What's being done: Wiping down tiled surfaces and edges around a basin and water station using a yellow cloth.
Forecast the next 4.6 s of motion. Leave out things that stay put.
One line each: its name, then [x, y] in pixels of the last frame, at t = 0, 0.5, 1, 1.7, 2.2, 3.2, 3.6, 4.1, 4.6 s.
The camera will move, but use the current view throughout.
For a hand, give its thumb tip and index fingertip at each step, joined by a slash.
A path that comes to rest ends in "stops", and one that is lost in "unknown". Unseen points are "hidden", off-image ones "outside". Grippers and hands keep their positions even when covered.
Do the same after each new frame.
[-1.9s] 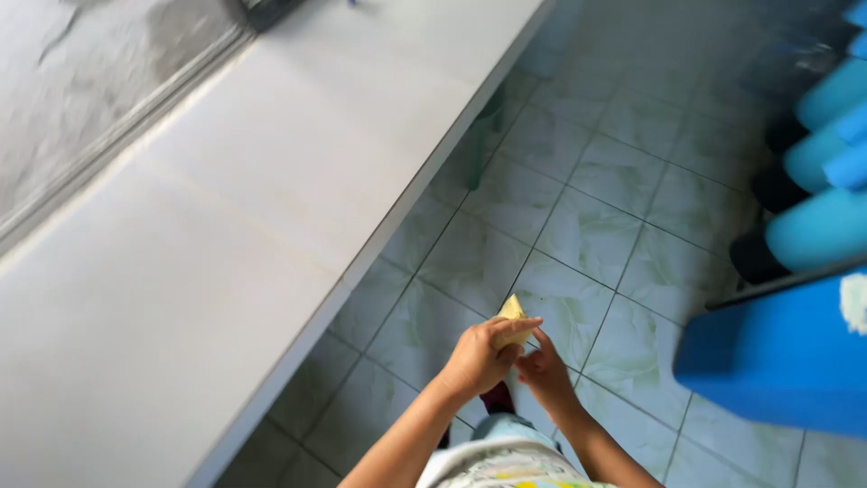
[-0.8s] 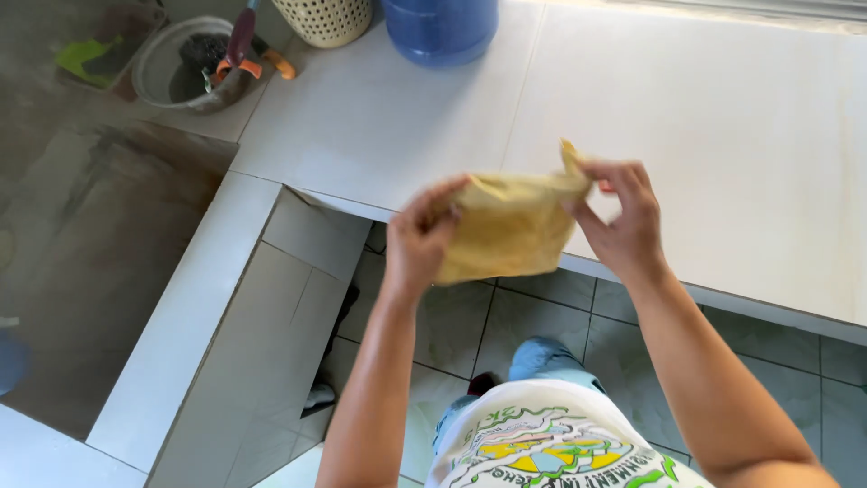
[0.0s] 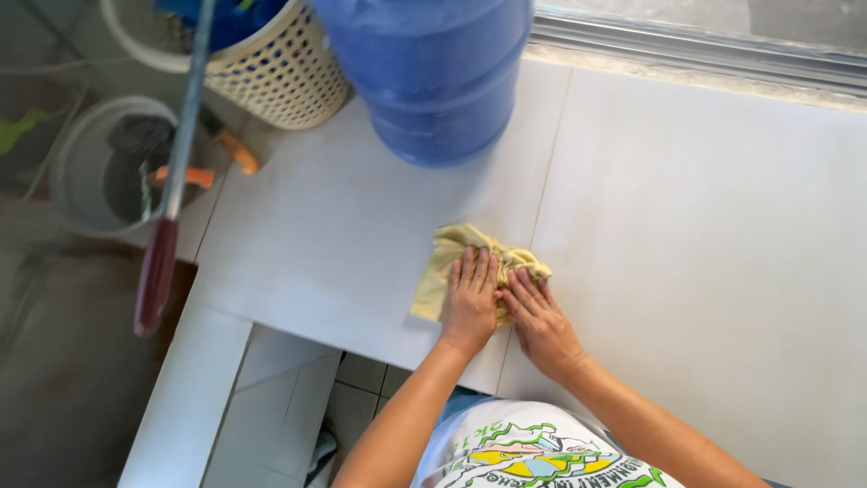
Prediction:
yellow cloth: [477, 271] [558, 151] [492, 260] [308, 440] [369, 311] [376, 278] [336, 272] [354, 235] [425, 308]
left hand: [498, 290]/[492, 256] [559, 188]/[563, 143] [466, 285]/[482, 264] [313, 397]/[313, 379] [357, 335]/[366, 300] [350, 288]/[361, 263] [308, 282]/[322, 255] [327, 250]/[341, 241] [410, 322]/[430, 302]
right hand: [519, 317]/[505, 287] [571, 195]/[566, 175] [497, 317]/[495, 305] [357, 440]/[351, 428] [363, 344]/[372, 309] [371, 298]/[362, 284] [333, 282]/[328, 276] [349, 262]/[344, 248] [415, 339]/[408, 318]

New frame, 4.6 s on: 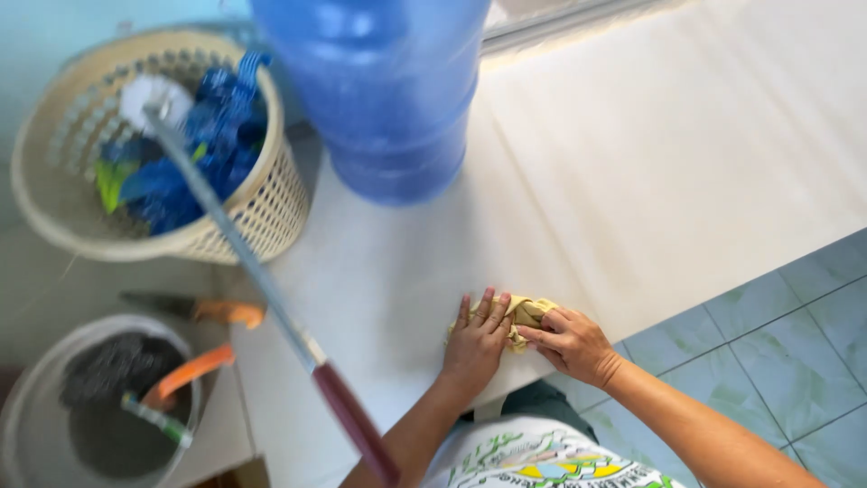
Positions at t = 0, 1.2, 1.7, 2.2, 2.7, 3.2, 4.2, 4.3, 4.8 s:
yellow cloth: [516, 317] [539, 119] [624, 314] [580, 166] [520, 52] [580, 111] [740, 239] [736, 248] [658, 167]
left hand: [508, 341]/[511, 312] [523, 157]/[518, 143] [615, 350]/[605, 324] [565, 197]/[550, 170] [509, 72]/[489, 51] [559, 147]/[557, 124] [679, 247]/[668, 229] [680, 258]/[678, 236] [657, 189]/[648, 161]
right hand: [532, 346]/[517, 331] [553, 140]/[541, 131] [650, 341]/[635, 324] [572, 195]/[563, 169] [514, 72]/[503, 51] [590, 136]/[575, 119] [776, 274]/[756, 256] [745, 295]/[724, 257] [657, 186]/[658, 151]

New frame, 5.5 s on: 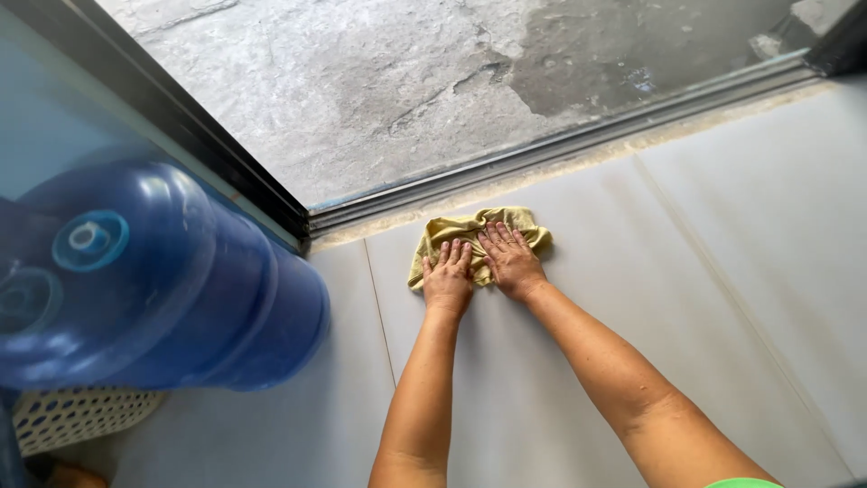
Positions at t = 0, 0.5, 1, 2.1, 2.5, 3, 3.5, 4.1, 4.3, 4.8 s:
yellow cloth: [477, 241] [497, 399] outside [467, 230] [479, 257] outside outside [510, 233] [499, 210] [523, 295]
left hand: [471, 269]/[467, 242] [480, 441]/[488, 408] outside [480, 242]/[453, 211] [479, 291]/[471, 264] outside outside [516, 247]/[498, 222] [508, 217]/[488, 194] [523, 330]/[516, 303]
right hand: [485, 259]/[482, 233] [515, 441]/[507, 410] outside [474, 237]/[465, 210] [496, 295]/[486, 264] outside outside [522, 244]/[507, 218] [510, 216]/[498, 191] [548, 326]/[534, 309]

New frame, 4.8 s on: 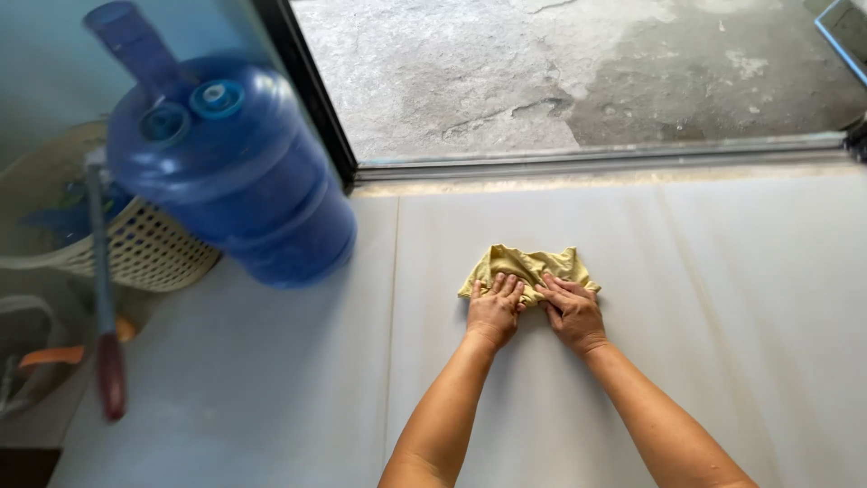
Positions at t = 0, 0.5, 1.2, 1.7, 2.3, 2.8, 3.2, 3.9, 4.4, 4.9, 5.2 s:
yellow cloth: [528, 272] outside [430, 421] [428, 355] [420, 229] [417, 247] [461, 420] [593, 353] [591, 284] [648, 470] outside
left hand: [521, 304]/[521, 281] outside [427, 443]/[421, 403] [423, 370]/[415, 334] [416, 239]/[409, 214] [410, 270]/[408, 248] [451, 457]/[452, 426] [594, 377]/[593, 342] [590, 297]/[583, 271] outside/[648, 485] outside
right hand: [543, 303]/[535, 285] outside [431, 442]/[430, 401] [430, 369]/[426, 336] [422, 240]/[420, 214] [422, 272]/[417, 256] [481, 461]/[469, 440] [601, 385]/[604, 350] [604, 308]/[600, 279] outside outside

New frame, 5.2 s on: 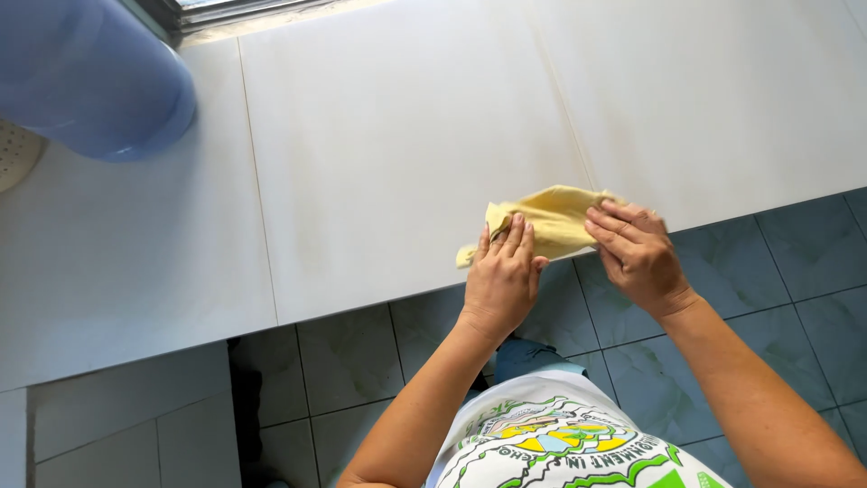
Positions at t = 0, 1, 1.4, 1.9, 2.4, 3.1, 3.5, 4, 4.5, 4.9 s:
yellow cloth: [545, 224] outside outside [573, 188] [609, 209] outside [555, 1] [620, 209] [722, 197] [668, 158]
left hand: [542, 260]/[526, 228] outside [492, 36]/[484, 14] [577, 235]/[569, 213] [610, 220]/[594, 184] outside [557, 29]/[547, 2] [615, 239]/[611, 209] [699, 226]/[689, 186] [664, 172]/[653, 140]
right hand: [591, 247]/[584, 223] outside [506, 25]/outside [614, 223]/[602, 206] [640, 220]/[637, 191] outside [584, 18]/outside [665, 232]/[653, 219] [753, 227]/[748, 199] [669, 165]/[675, 125]

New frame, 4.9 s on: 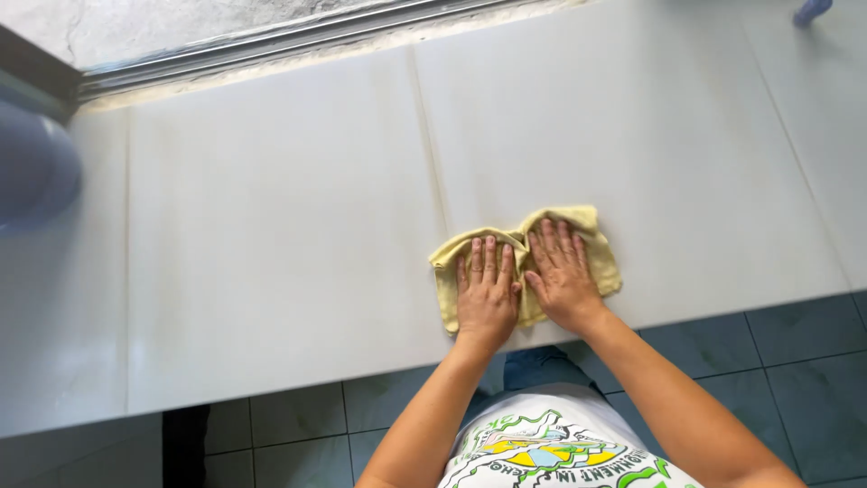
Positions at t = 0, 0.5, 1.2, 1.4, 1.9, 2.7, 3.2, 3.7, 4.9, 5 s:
yellow cloth: [523, 266] [491, 49] [533, 180] [562, 287] [664, 337] [572, 47] [585, 59] [674, 302] [641, 22] [641, 20]
left hand: [517, 281]/[507, 245] [489, 51]/[477, 26] [528, 208]/[526, 186] [553, 316]/[552, 290] [649, 361]/[642, 329] [569, 54]/[562, 25] [572, 95]/[573, 69] [653, 342]/[657, 309] [653, 20]/outside [660, 24]/outside
right hand: [527, 271]/[533, 229] [494, 49]/[492, 15] [555, 200]/[550, 192] [589, 318]/[581, 307] [694, 369]/[686, 344] [579, 55]/[573, 28] [605, 85]/[596, 70] [705, 345]/[694, 325] [649, 35]/[641, 9] [649, 35]/[642, 11]

